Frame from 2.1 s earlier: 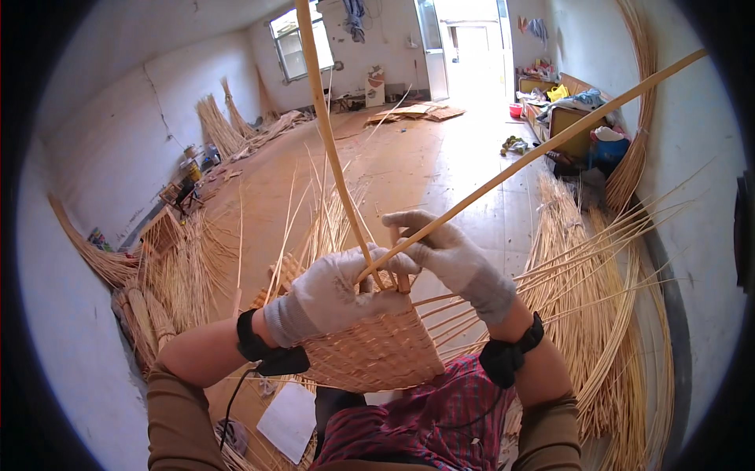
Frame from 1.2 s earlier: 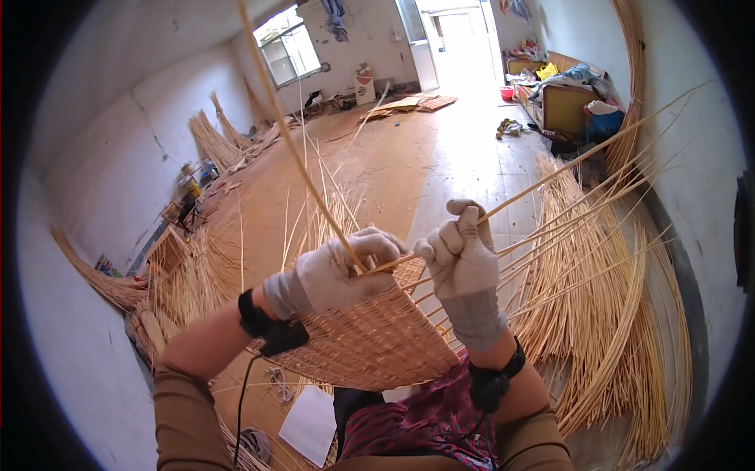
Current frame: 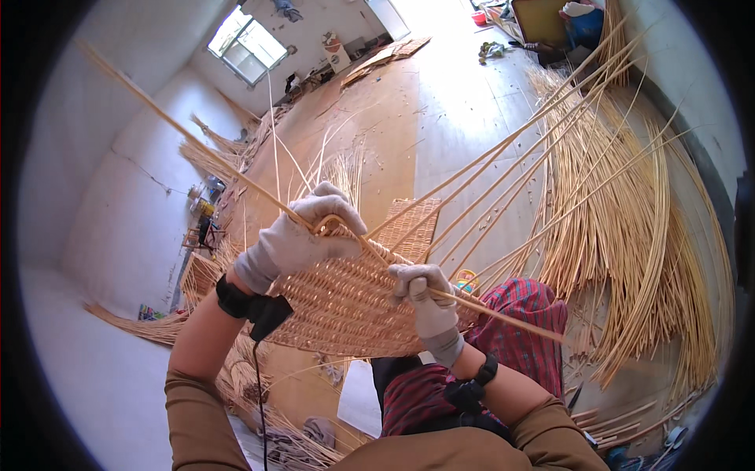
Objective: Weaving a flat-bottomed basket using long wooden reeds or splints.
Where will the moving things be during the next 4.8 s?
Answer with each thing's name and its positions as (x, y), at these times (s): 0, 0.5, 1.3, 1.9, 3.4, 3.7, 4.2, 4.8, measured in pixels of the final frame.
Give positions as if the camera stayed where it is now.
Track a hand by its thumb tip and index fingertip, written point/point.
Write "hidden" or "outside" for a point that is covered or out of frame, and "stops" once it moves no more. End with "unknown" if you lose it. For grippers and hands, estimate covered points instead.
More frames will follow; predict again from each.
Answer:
woven wicker basket with long reed stakes: (348, 300) (343, 303) (371, 302) (355, 303) (283, 353) (167, 345) (270, 318) (390, 330)
left hand: (356, 256)/(358, 226) (359, 252)/(353, 233) (368, 246)/(350, 235) (359, 239)/(358, 221) (246, 323)/(231, 305) (102, 312)/(105, 297) (200, 341)/(195, 326) (320, 336)/(323, 322)
right hand: (417, 282)/(402, 273) (404, 309)/(387, 295) (349, 232)/(342, 218) (353, 202)/(358, 189) (410, 316)/(415, 282) (277, 261)/(262, 195) (439, 170)/(351, 105) (472, 252)/(457, 226)

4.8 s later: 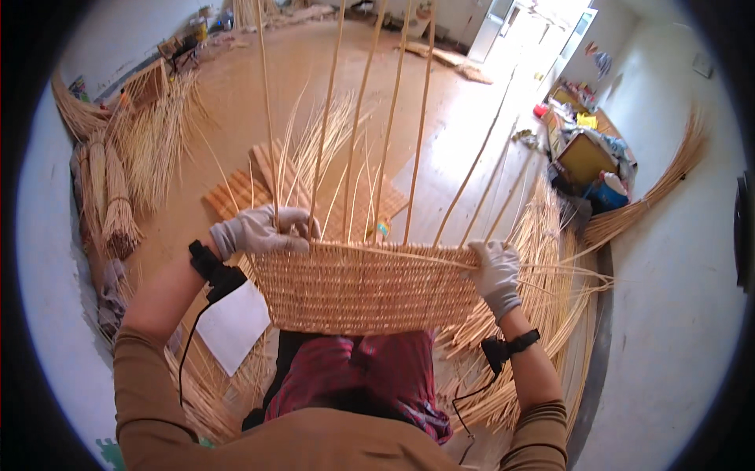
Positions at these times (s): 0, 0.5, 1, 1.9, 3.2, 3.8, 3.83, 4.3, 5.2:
woven wicker basket with long reed stakes: (372, 286) (353, 287) (348, 289) (348, 294) (360, 293) (366, 297) stops
left hand: (306, 248)/(315, 235) (301, 263)/(306, 251) (309, 269)/(300, 256) (309, 283)/(312, 252) (333, 287)/(339, 253) (333, 282)/(336, 252) (334, 283)/(337, 253) (361, 278)/(338, 266) (366, 288)/(372, 256)
right hand: (467, 271)/(474, 245) (413, 289)/(417, 278) (412, 296)/(402, 282) (361, 183)/(360, 136) (406, 175)/(400, 132) (393, 177)/(412, 95) (428, 180)/(442, 121) (463, 275)/(465, 266) (368, 165)/(369, 140)

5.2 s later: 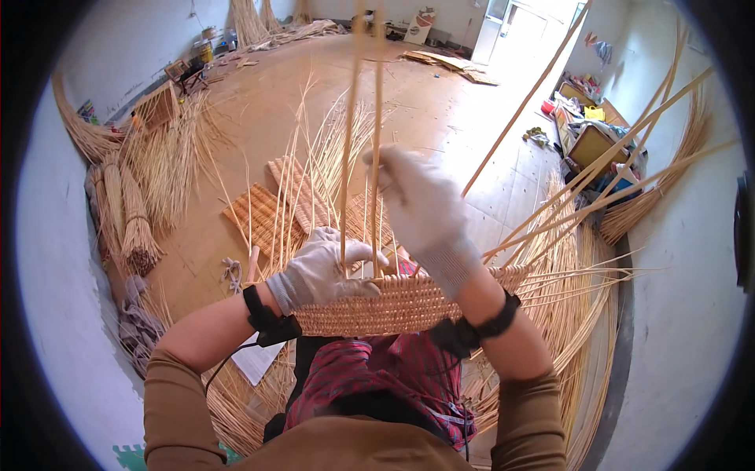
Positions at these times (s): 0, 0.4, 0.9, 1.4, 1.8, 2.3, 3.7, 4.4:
woven wicker basket with long reed stakes: (383, 306) (385, 307) (400, 304) (398, 302) (399, 302) (413, 300) (420, 302) (429, 300)
left hand: (381, 293)/(386, 264) (375, 286)/(378, 259) (403, 285)/(380, 270) (403, 279)/(409, 240) (402, 289)/(411, 260) (399, 286)/(408, 263) (426, 285)/(433, 260) (457, 279)/(442, 262)
right hand: (375, 178)/(374, 155) (444, 195)/(445, 144) (498, 278)/(499, 268) (461, 214)/(462, 210) (424, 210)/(431, 198) (521, 270)/(522, 260) (529, 195)/(520, 155) (508, 322)/(506, 317)

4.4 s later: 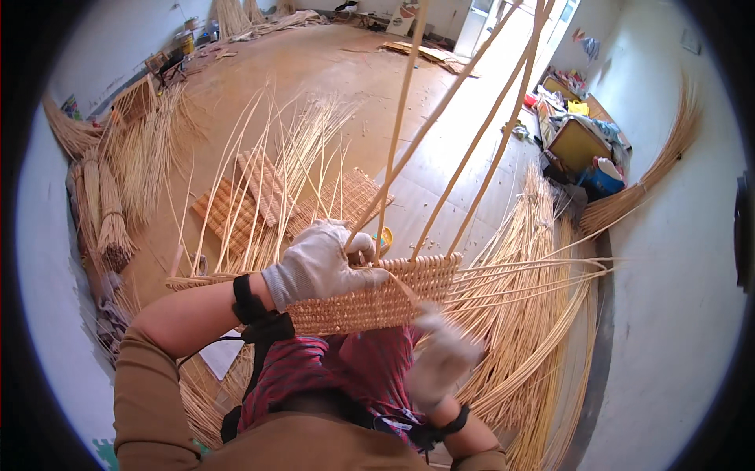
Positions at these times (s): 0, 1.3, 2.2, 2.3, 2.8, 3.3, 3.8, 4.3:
woven wicker basket with long reed stakes: (352, 301) (358, 304) (365, 306) (368, 310) (356, 329) (360, 313) (362, 322) (355, 325)
left hand: (382, 280)/(368, 261) (388, 285)/(377, 262) (401, 270)/(408, 238) (406, 278)/(416, 242) (401, 294)/(405, 254) (407, 290)/(389, 264) (429, 283)/(397, 262) (411, 297)/(423, 255)
right hand: (440, 332)/(437, 326) (502, 269)/(501, 256) (428, 183)/(448, 176) (433, 182)/(448, 173) (503, 209)/(478, 106) (512, 248)/(500, 236) (456, 328)/(439, 320) (409, 190)/(407, 188)

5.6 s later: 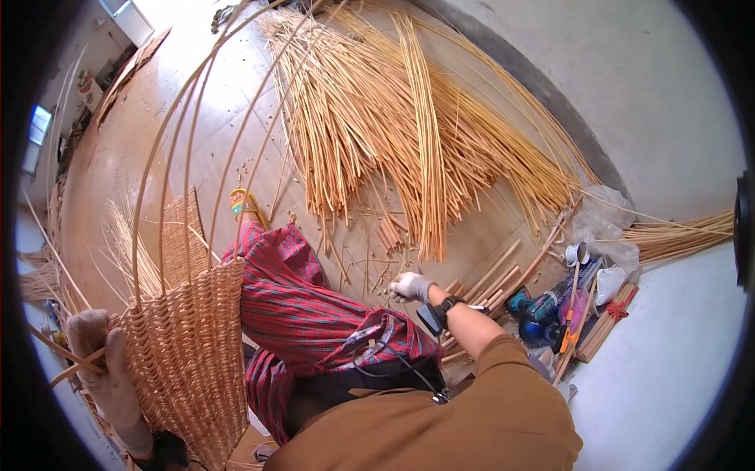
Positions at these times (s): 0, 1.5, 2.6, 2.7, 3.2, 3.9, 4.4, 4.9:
woven wicker basket with long reed stakes: (189, 359) (154, 363) (150, 371) (148, 371) (143, 372) (154, 366) (147, 377) (139, 368)
short wooden peg: hidden (115, 274) (101, 269) (101, 268) (106, 289) (105, 283) (103, 293) (92, 287)
left hand: (115, 331)/(99, 314) (140, 315)/(122, 298) (147, 327)/(117, 300) (144, 327)/(114, 300) (138, 327)/(103, 289) (141, 317)/(114, 286) (138, 320)/(126, 303) (121, 308)/(125, 309)
right hand: (386, 286)/(387, 289) (148, 294)/(118, 287) (103, 276)/(83, 230) (104, 278)/(82, 232) (105, 282)/(95, 262) (120, 184)/(115, 164) (111, 185)/(109, 172) (145, 120)/(121, 113)

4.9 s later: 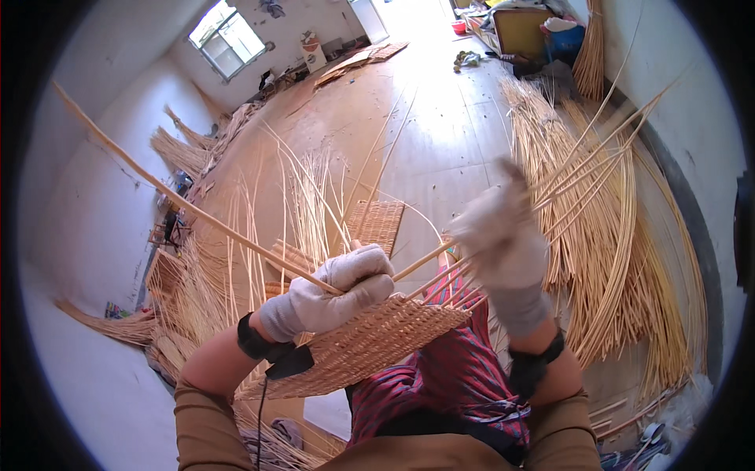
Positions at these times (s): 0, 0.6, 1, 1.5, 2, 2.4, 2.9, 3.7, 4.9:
woven wicker basket with long reed stakes: (360, 338) (361, 332) (362, 340) (351, 340) (363, 340) (366, 336) (349, 340) (355, 335) (224, 293)
left hand: (388, 287)/(383, 288) (380, 278)/(387, 257) (383, 283)/(382, 267) (387, 283)/(381, 263) (392, 281)/(385, 261) (397, 260)/(384, 261) (391, 272)/(392, 257) (398, 257)/(391, 248) (106, 303)/(97, 274)
right hand: (526, 186)/(505, 160) (452, 322)/(440, 321) (433, 337)/(425, 328) (433, 339)/(418, 328) (420, 255)/(435, 250) (378, 269)/(370, 248) (405, 268)/(410, 257) (439, 305)/(437, 305) (313, 179)/(339, 89)

